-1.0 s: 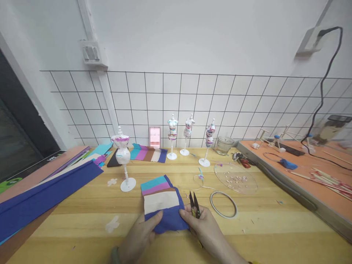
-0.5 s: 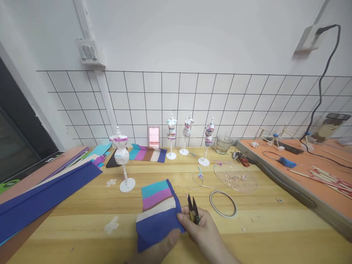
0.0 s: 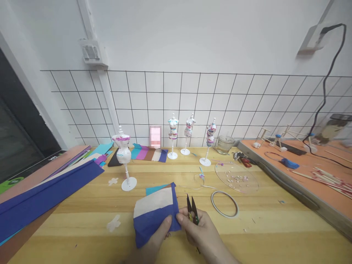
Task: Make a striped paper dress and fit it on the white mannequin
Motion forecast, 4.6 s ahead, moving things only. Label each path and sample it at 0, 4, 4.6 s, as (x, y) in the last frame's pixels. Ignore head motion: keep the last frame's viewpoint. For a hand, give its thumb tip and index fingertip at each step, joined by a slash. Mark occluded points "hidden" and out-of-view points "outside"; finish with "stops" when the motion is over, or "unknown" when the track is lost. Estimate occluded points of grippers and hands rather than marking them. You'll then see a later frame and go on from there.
striped paper sheet with navy border: (156, 211) (151, 217) (153, 216)
black thread snips: (193, 213) (177, 226) (179, 227)
left hand: (167, 218)/(169, 224) (168, 221)/(169, 226) (175, 219)/(178, 238)
right hand: (176, 213)/(177, 222) (179, 218)/(169, 227) (181, 216)/(170, 220)

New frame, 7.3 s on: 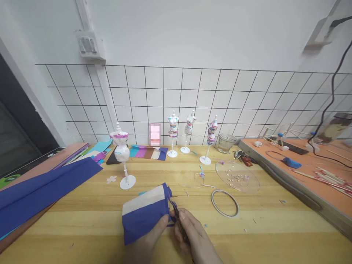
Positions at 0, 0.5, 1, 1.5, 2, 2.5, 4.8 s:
striped paper sheet with navy border: (146, 210) (160, 216) (156, 220) (155, 216) (165, 219) (163, 223) hidden
black thread snips: (180, 223) (193, 214) (194, 217) (193, 212) (191, 216) (188, 216) (182, 236)
right hand: (180, 210)/(172, 223) (178, 215)/(179, 221) (183, 235)/(184, 236) (181, 223)/(183, 228) (178, 227)/(179, 232) (174, 227)/(177, 230) (175, 213)/(178, 242)

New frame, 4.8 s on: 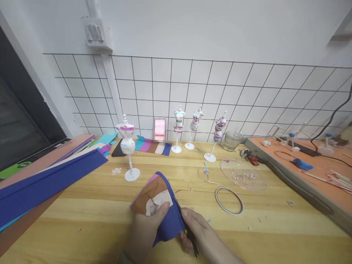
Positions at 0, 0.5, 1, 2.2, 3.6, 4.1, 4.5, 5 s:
striped paper sheet with navy border: hidden (161, 206) (161, 207) (161, 207) (165, 209) (165, 208) (167, 211) (167, 211)
right hand: (181, 207)/(183, 235) (181, 206)/(184, 231) (182, 207)/(182, 231) (181, 208)/(180, 229) (182, 206)/(180, 221) (182, 207)/(178, 223) (183, 204)/(172, 212) (183, 203)/(172, 211)

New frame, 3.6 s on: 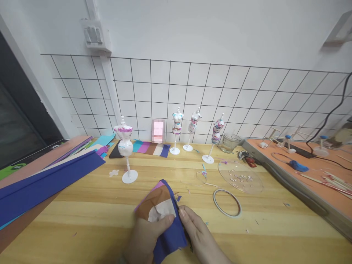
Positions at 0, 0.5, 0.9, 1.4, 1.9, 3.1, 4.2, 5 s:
striped paper sheet with navy border: (162, 212) (162, 211) (164, 214) (164, 214) (164, 214) (166, 220) (164, 212) (165, 208)
black thread snips: (184, 227) (184, 228) (185, 226) hidden hidden hidden (185, 207) (187, 207)
left hand: (175, 212)/(166, 191) (174, 211)/(164, 192) (175, 216)/(164, 197) (176, 216)/(165, 195) (178, 216)/(165, 196) (162, 196)/(165, 185) (156, 194)/(159, 181) (158, 196)/(156, 180)
right hand: (180, 209)/(177, 224) (179, 210)/(175, 226) (180, 207)/(170, 215) (180, 206)/(169, 214) (181, 206)/(171, 218) (185, 205)/(176, 220) (185, 204)/(179, 220) (187, 201)/(182, 218)

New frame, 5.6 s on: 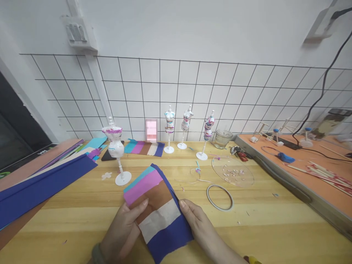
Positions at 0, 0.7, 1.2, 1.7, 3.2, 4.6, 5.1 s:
striped paper sheet with navy border: (157, 208) (157, 208) (159, 210) (160, 210) (159, 210) (156, 214) (160, 217)
black thread snips: (179, 204) (184, 216) (187, 220) (187, 219) (183, 208) (186, 219) (185, 217)
left hand: (149, 196)/(150, 180) (150, 196)/(151, 179) (155, 198)/(153, 180) (156, 199)/(156, 183) (158, 204)/(158, 185) (153, 199)/(152, 182) (156, 202)/(156, 185)
right hand: (179, 200)/(175, 217) (180, 199)/(170, 214) (180, 200)/(170, 213) (180, 200)/(172, 214) (181, 198)/(179, 215) (180, 199)/(174, 218) (182, 200)/(169, 208)

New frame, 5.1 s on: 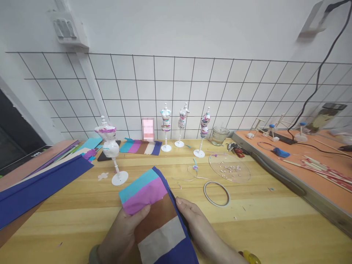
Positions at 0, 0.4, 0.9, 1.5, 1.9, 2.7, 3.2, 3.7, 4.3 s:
black thread snips: (181, 215) (181, 213) (181, 212) (182, 213) (183, 215) (184, 213) (183, 213) (182, 210) (181, 207)
left hand: (151, 201)/(152, 184) (151, 200)/(153, 187) (152, 202)/(152, 186) (152, 202)/(151, 184) (154, 204)/(154, 188) (158, 208)/(159, 189) (159, 208)/(160, 190) (159, 209)/(160, 190) (161, 211)/(162, 190)

